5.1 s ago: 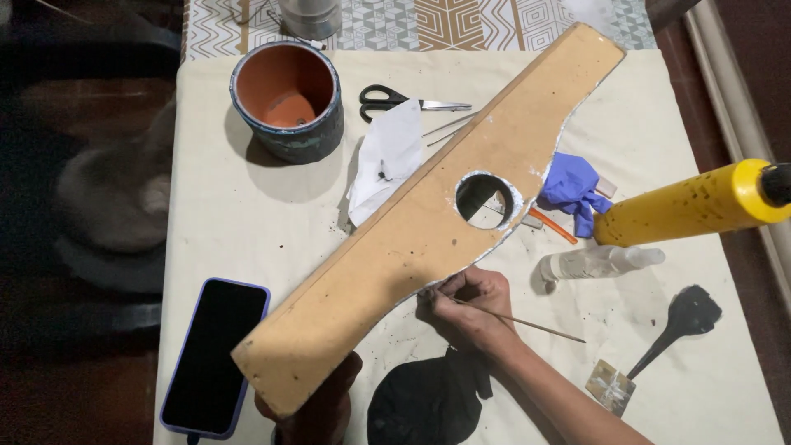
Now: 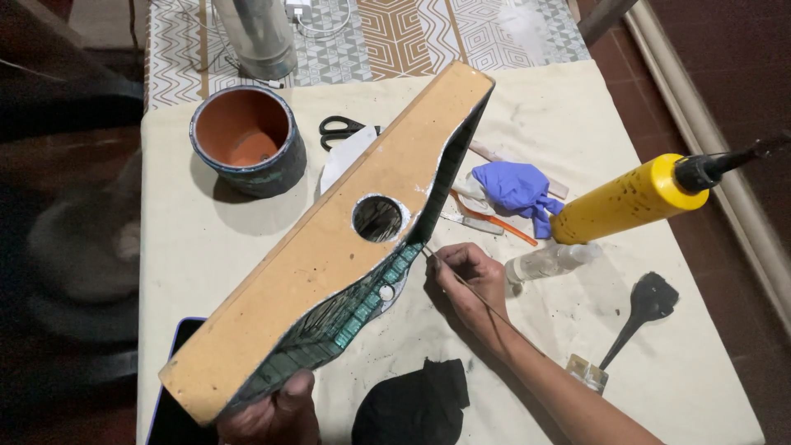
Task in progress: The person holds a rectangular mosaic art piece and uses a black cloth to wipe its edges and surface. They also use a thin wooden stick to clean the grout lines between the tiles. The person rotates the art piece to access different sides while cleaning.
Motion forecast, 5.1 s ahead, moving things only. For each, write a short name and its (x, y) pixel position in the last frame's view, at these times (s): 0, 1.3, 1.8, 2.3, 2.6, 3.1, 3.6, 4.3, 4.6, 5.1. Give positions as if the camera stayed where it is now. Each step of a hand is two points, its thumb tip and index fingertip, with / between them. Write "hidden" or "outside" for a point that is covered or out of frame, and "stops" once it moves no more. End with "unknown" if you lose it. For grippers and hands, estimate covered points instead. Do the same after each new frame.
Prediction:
mosaic wooden tray: (340, 253) (376, 229) (372, 230) (368, 230) (347, 236) (252, 241) (252, 235) (254, 231) (234, 233) (179, 239)
thin wooden stick: (484, 303) hidden (429, 359) (431, 350) (461, 348) (423, 389) (428, 389) (440, 391) (474, 315) (471, 192)
left hand: (300, 377)/(244, 331) (313, 367)/(274, 351) unknown
right hand: (432, 267)/(438, 274) (369, 355)/(380, 354) (369, 363)/(382, 364) (365, 352)/(370, 357) (386, 337)/(395, 340) (378, 369)/(371, 361) (372, 374)/(371, 370) (387, 381)/(391, 373) (466, 306)/(461, 286) (481, 237)/(501, 253)

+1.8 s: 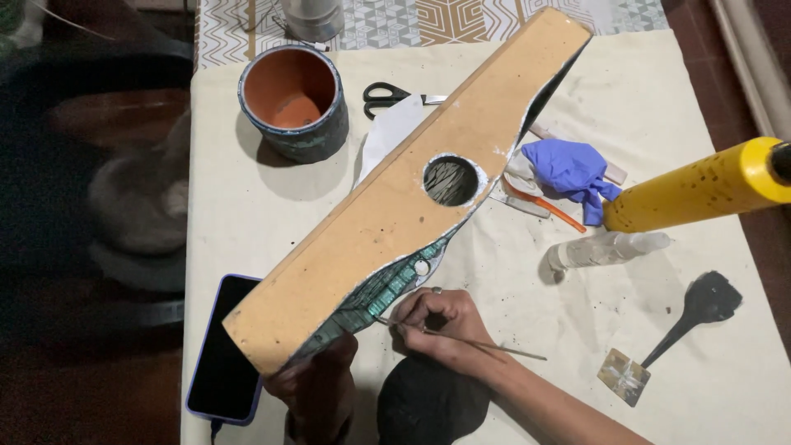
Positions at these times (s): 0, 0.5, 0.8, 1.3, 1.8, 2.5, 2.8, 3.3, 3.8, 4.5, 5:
mosaic wooden tray: (415, 205) (410, 205) (393, 208) (297, 207) (299, 201) (302, 196) (283, 197) (237, 196) (379, 223) (381, 249) (416, 248)
black cloth: (430, 400) (430, 400) (430, 400) (430, 400) (430, 400) (430, 400) (430, 400) (430, 400) (430, 400) (430, 400) (445, 372)
thin wooden stick: (463, 340) (466, 331) (498, 332) (456, 368) (460, 368) (474, 372) (513, 300) (519, 172) (515, 239) stops
right hand: (404, 337)/(417, 340) (401, 326)/(405, 331) (423, 314)/(432, 317) (412, 344)/(406, 335) (407, 348)/(406, 344) (422, 357)/(426, 349) (506, 290)/(502, 269) (525, 220)/(546, 239) (593, 145)/(528, 153) (563, 168)/(602, 103) (475, 400)/(467, 380)

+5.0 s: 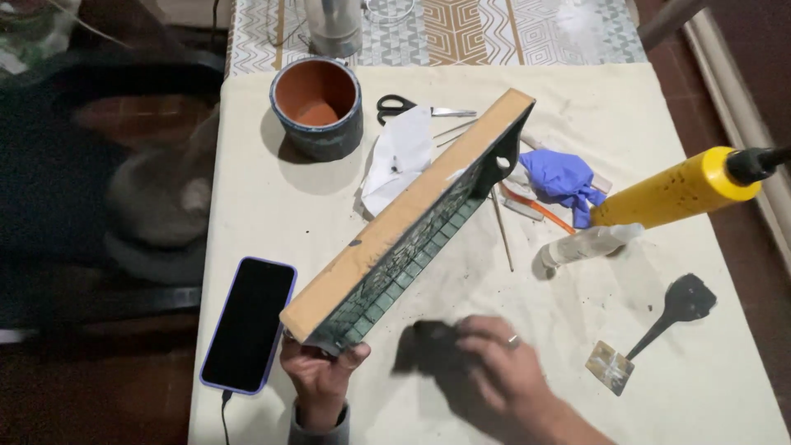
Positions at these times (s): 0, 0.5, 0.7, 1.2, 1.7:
black cloth: (439, 352) (432, 292) (438, 304) (439, 300) (444, 287)
left hand: (360, 346)/(321, 305) (373, 348)/(332, 296) (365, 341)/(334, 294) (368, 345)/(335, 301) (363, 349)/(333, 305)
right hand: (466, 363)/(460, 346) (388, 322)/(401, 306) (364, 352)/(364, 338) (367, 352)/(368, 337) (376, 345)/(373, 324)

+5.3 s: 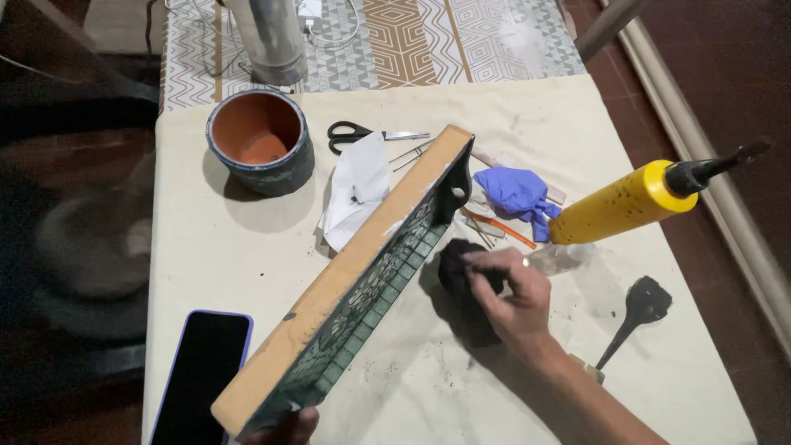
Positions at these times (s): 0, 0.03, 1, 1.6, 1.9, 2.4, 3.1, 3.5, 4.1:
mosaic wooden tray: (358, 282) (359, 281) (377, 250) (378, 248) (383, 251) (386, 251) (388, 263) (380, 267) (385, 269)
black cloth: (462, 272) (456, 269) (415, 359) (418, 355) (406, 377) (418, 350) (394, 318) (417, 323) (436, 287)
left hand: (315, 433)/(290, 416) (315, 433)/(290, 416) (324, 399)/(293, 352) (323, 398)/(285, 347) (324, 400)/(292, 349) (324, 397)/(289, 344) (326, 404)/(293, 362) (326, 402)/(296, 362) (328, 408)/(293, 366)
right hand: (469, 282)/(465, 268) (467, 270)/(463, 254) (351, 406)/(348, 399) (361, 408)/(353, 399) (344, 421)/(333, 388) (350, 392)/(333, 376) (370, 356)/(363, 342) (353, 379)/(349, 361) (387, 326)/(384, 312)

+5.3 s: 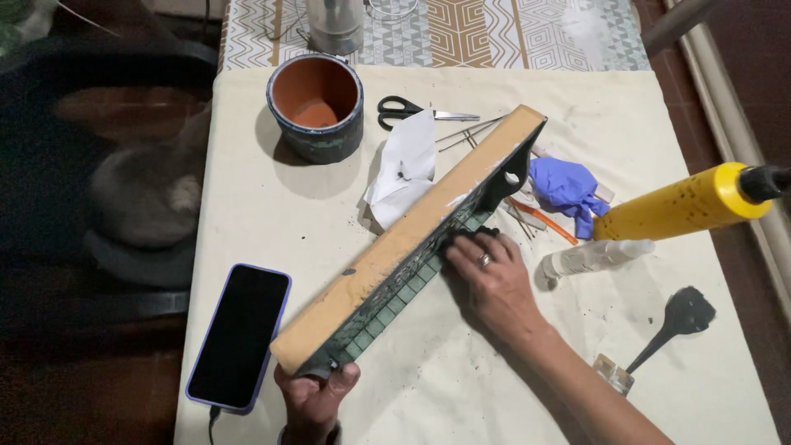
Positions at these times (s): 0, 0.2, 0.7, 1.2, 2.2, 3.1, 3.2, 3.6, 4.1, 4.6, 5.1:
mosaic wooden tray: (412, 245) (408, 247) (403, 250) (403, 246) (401, 244) (470, 217) (469, 221) (393, 226) (386, 238) (388, 244) (399, 242)
black cloth: (470, 245) (477, 268) (472, 246) (472, 236) (489, 319) (559, 253) (569, 234) (532, 200) (512, 280) (498, 269) (498, 270)
left hand: (348, 369)/(320, 333) (347, 368)/(322, 328) (346, 368)/(306, 320) (345, 366)/(303, 317) (339, 360)/(317, 314) (343, 404)/(333, 299) (322, 393)/(336, 284) (347, 320)/(339, 288) (383, 362)/(349, 320) (383, 370)/(355, 328) (386, 364)/(377, 350)
right hand: (442, 271)/(442, 253) (418, 298)/(418, 281) (441, 267)/(440, 258) (451, 257)/(451, 250) (513, 310)/(489, 269) (546, 242)/(541, 217) (552, 228)/(549, 200) (511, 218)/(527, 174) (504, 306)/(505, 287) (452, 318)/(442, 282) (450, 310)/(440, 278)

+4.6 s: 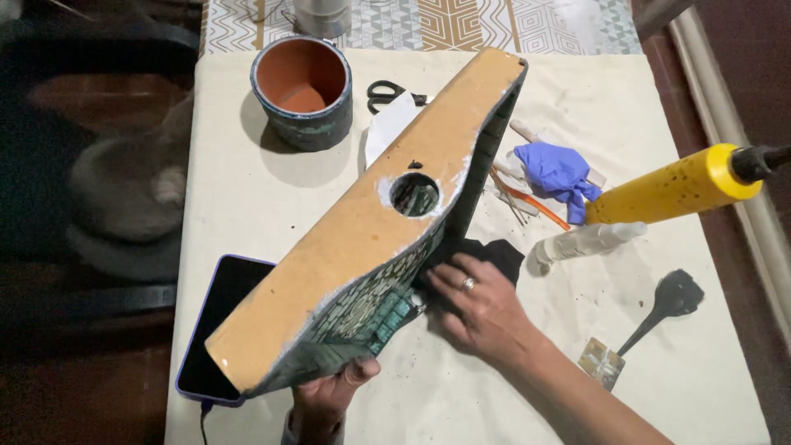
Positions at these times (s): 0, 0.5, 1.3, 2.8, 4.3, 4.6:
mosaic wooden tray: (377, 235) (388, 233) (380, 227) (388, 215) (337, 221) (357, 217)
black cloth: (488, 260) (489, 260) (485, 267) (461, 285) (458, 295) (465, 295)
left hand: (373, 362)/(344, 320) (377, 357)/(367, 343) (374, 358)/(343, 316) (372, 355)/(351, 316) (340, 354)/(276, 312) (351, 357)/(298, 303)
right hand: (443, 309)/(432, 273) (440, 301)/(431, 269) (429, 318)/(430, 293) (394, 354)/(387, 332) (400, 363)/(390, 353) (391, 363)/(383, 342)

